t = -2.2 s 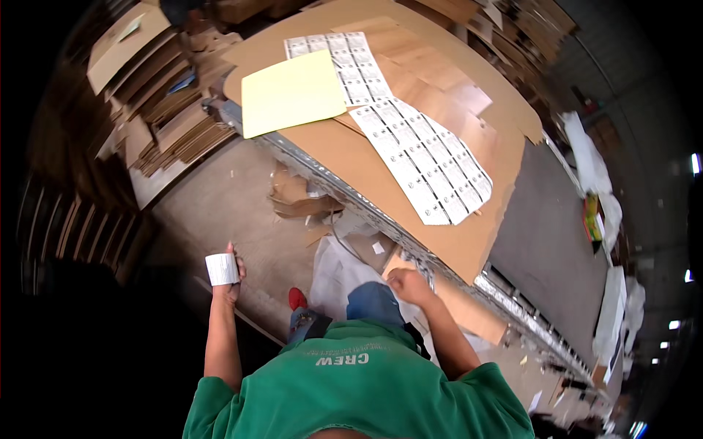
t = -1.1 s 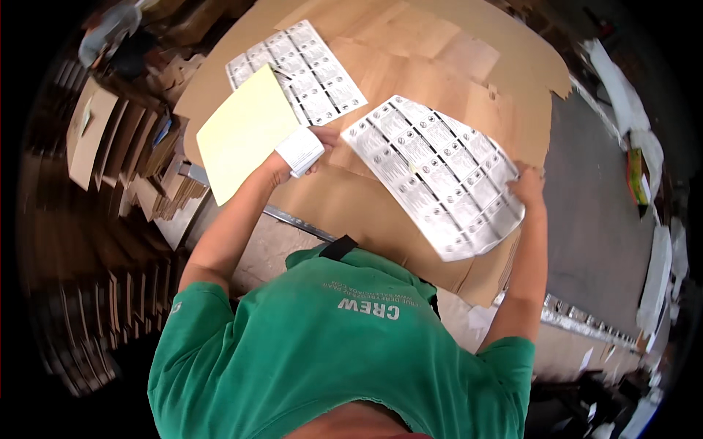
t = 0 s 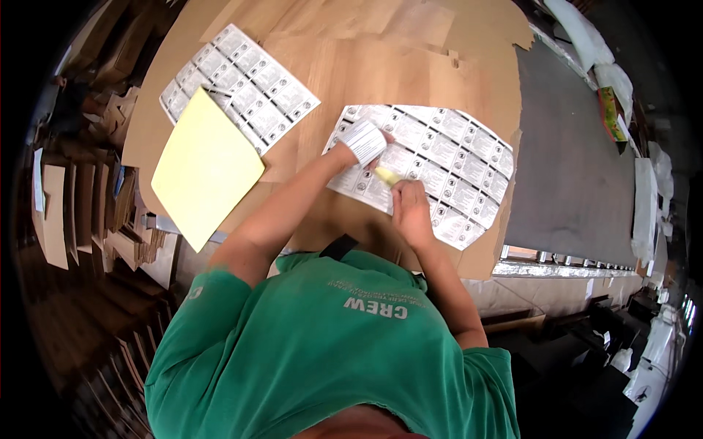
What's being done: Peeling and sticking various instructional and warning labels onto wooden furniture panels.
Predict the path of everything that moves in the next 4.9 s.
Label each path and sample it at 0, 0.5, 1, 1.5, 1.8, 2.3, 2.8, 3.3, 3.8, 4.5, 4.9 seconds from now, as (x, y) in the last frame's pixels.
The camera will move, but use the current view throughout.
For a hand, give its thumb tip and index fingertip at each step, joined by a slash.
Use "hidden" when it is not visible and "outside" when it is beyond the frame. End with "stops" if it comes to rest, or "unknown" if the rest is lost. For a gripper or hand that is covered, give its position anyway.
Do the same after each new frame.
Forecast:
white label roll: (364, 142) (352, 164) (415, 110) (417, 114) (422, 115) (428, 124) (431, 123) (396, 114) (358, 136) (388, 189) (378, 188)
large sheet of warning labels: (426, 170) (420, 179) (423, 188) stops
black-and-white warning label: (392, 183) (482, 102) (472, 93) (470, 101) (469, 103) (467, 105) (470, 99) (462, 105) (469, 103) stops
left hand: (386, 145)/(394, 144) (385, 165)/(385, 164) (440, 115)/(443, 107) (438, 117)/(443, 106) (446, 124)/(454, 104) (443, 126)/(454, 117) (454, 127)/(456, 119) (426, 117)/(414, 118) (374, 104)/(392, 115) (416, 195)/(418, 178) (365, 176)/(370, 157)
right hand: (396, 194)/(397, 190) (494, 109)/(497, 110) (479, 91)/(482, 93) (479, 102)/(481, 103) (478, 103)/(480, 105) (475, 104)/(477, 103) (451, 116)/(455, 98) (445, 115)/(457, 98) (413, 151)/(408, 140) (407, 216)/(413, 204) (390, 212)/(388, 201)

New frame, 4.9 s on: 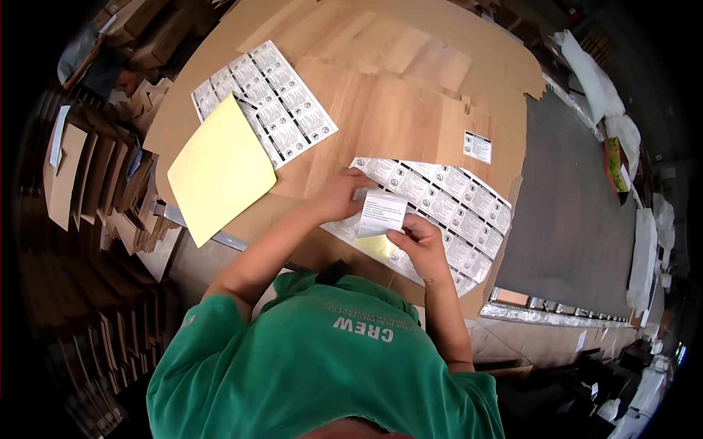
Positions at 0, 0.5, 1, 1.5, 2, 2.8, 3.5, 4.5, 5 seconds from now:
white label roll: (381, 214) (378, 206) (379, 208) (376, 221) (364, 235) (362, 236) (363, 235) (327, 202) (340, 229)
large sheet of warning labels: (426, 217) (426, 217) (426, 217) (426, 217) (426, 217) (426, 217) (426, 217) (428, 213) (390, 220)
small white text label: hidden hidden hidden (475, 147) (479, 126) stops
left hand: (371, 202)/(378, 185) (384, 201)/(396, 182) (372, 174)/(395, 181) (374, 192)/(378, 195) (370, 210)/(373, 205) (369, 210)/(373, 206) (370, 211)/(373, 204) (313, 183)/(305, 160) (273, 213)/(261, 196)
right hand: (389, 237)/(389, 226) (396, 222)/(398, 205) (401, 199)/(404, 187) (484, 158)/(486, 156) (483, 128)/(485, 126) (487, 137)/(492, 136) (486, 104)/(509, 95) (490, 230)/(501, 224) (415, 192)/(427, 173)

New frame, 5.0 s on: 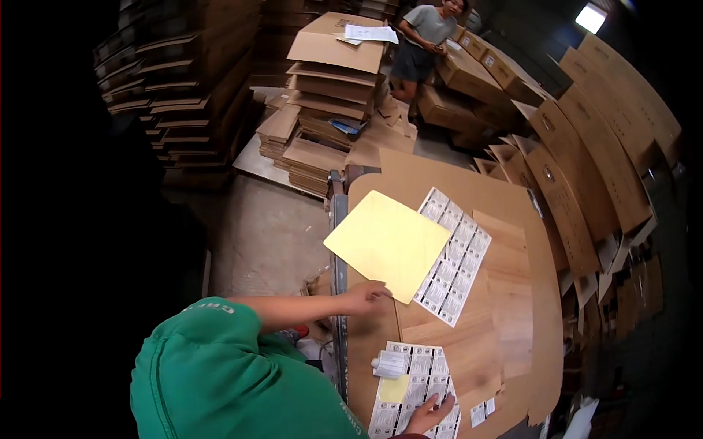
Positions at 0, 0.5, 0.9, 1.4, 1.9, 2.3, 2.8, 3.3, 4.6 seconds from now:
large sheet of warning labels: (415, 395) (408, 345) stops
yellowish letter sticker sheet: hidden (350, 41) (350, 41) (350, 41) (350, 41) (350, 41) (349, 47) (352, 50) (345, 66)
left hand: (382, 310)/(389, 293) (290, 215)/(293, 211) (252, 174)/(254, 173) (289, 93)/(289, 93) (339, 48)/(340, 41) (342, 51)/(342, 44) (352, 48)/(358, 45) (355, 48)/(357, 47) (344, 92)/(357, 96)
right hand: (435, 398)/(450, 398) (392, 319)/(408, 316) (351, 215)/(363, 207) (374, 127)/(374, 129) (364, 71)/(362, 76) (364, 57)/(360, 62) (354, 60)/(359, 62) (353, 66)/(360, 69) (365, 79)/(372, 76)

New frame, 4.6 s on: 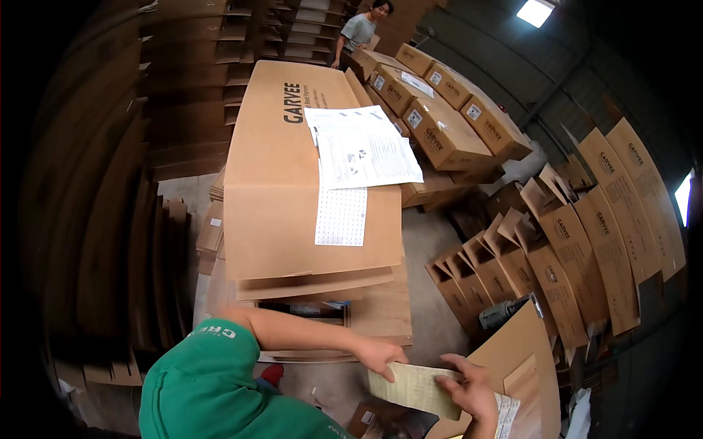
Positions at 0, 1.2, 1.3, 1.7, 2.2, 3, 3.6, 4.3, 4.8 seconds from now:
yellowish letter sticker sheet: (415, 390) outside outside outside outside outside (492, 438) outside outside
white instruction manual: (362, 146) (362, 146) (362, 146) (362, 146) (362, 146) (362, 146) (366, 148) (523, 378) outside
left hand: (392, 383)/(406, 371) outside outside outside outside (416, 381)/(414, 366) (390, 197)/(375, 176) unknown
right hand: (439, 381)/(444, 362) outside outside outside outside outside outside outside outside

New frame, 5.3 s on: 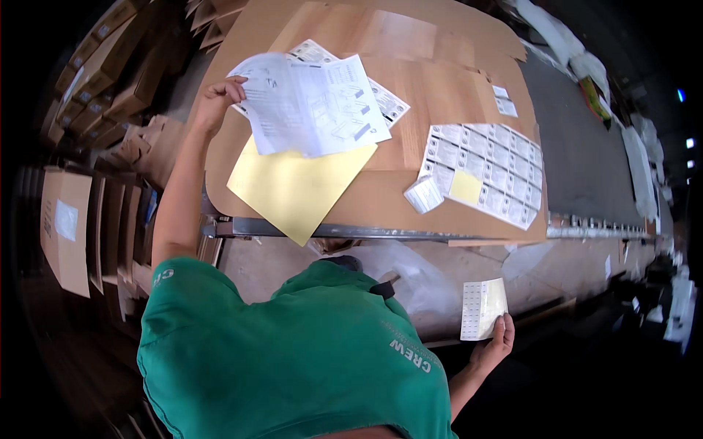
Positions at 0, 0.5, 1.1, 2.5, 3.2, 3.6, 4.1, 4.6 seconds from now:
yellowish letter sticker sheet: (483, 309) (522, 231) (521, 179) (501, 180) (483, 180) (489, 162) (498, 167) (494, 161)
white instruction manual: (310, 105) (308, 116) (299, 124) (315, 127) (326, 123) (323, 115) stops
left hand: (235, 99)/(235, 100) (270, 144)/(277, 137) (300, 169)/(297, 175) (313, 159)/(315, 163) (406, 154)/(391, 143) (458, 157)/(449, 140) (485, 188)/(482, 161) (494, 180)/(493, 165)
right hand: (502, 321)/(505, 314) (545, 234)/(543, 228) (538, 178)/(535, 172) (518, 177)/(515, 173) (498, 181)/(496, 172) (506, 176)/(507, 151) (510, 167)/(510, 144) (509, 158)/(509, 138)

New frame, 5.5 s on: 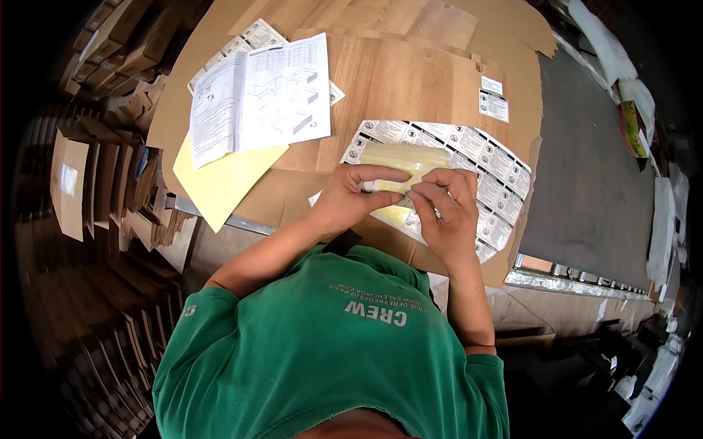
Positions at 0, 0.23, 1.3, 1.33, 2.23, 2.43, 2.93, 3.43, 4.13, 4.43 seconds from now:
yellowish letter sticker sheet: (404, 173) (406, 170) (434, 196) (424, 198) (410, 178) (414, 181) (415, 184) (410, 172) (400, 185) (400, 186)
small round letter sticker: hidden hidden hidden hidden hidden hidden (513, 97) (484, 78) stops
left hand: (397, 198)/(406, 178) (399, 196)/(407, 176) (428, 204)/(441, 117) (428, 211)/(444, 125) (413, 181)/(426, 154) (417, 174)/(428, 148) (402, 166)/(405, 145) (397, 155)/(399, 140) (392, 162)/(395, 147) (392, 160)/(394, 146)
right hand: (417, 196)/(422, 189) (418, 197)/(421, 191) (458, 181)/(457, 151) (456, 176)/(458, 148) (438, 183)/(438, 176) (441, 176)/(445, 169) (513, 81)/(512, 85) (487, 78)/(487, 81) (491, 82)/(502, 74) (501, 95)/(517, 92)

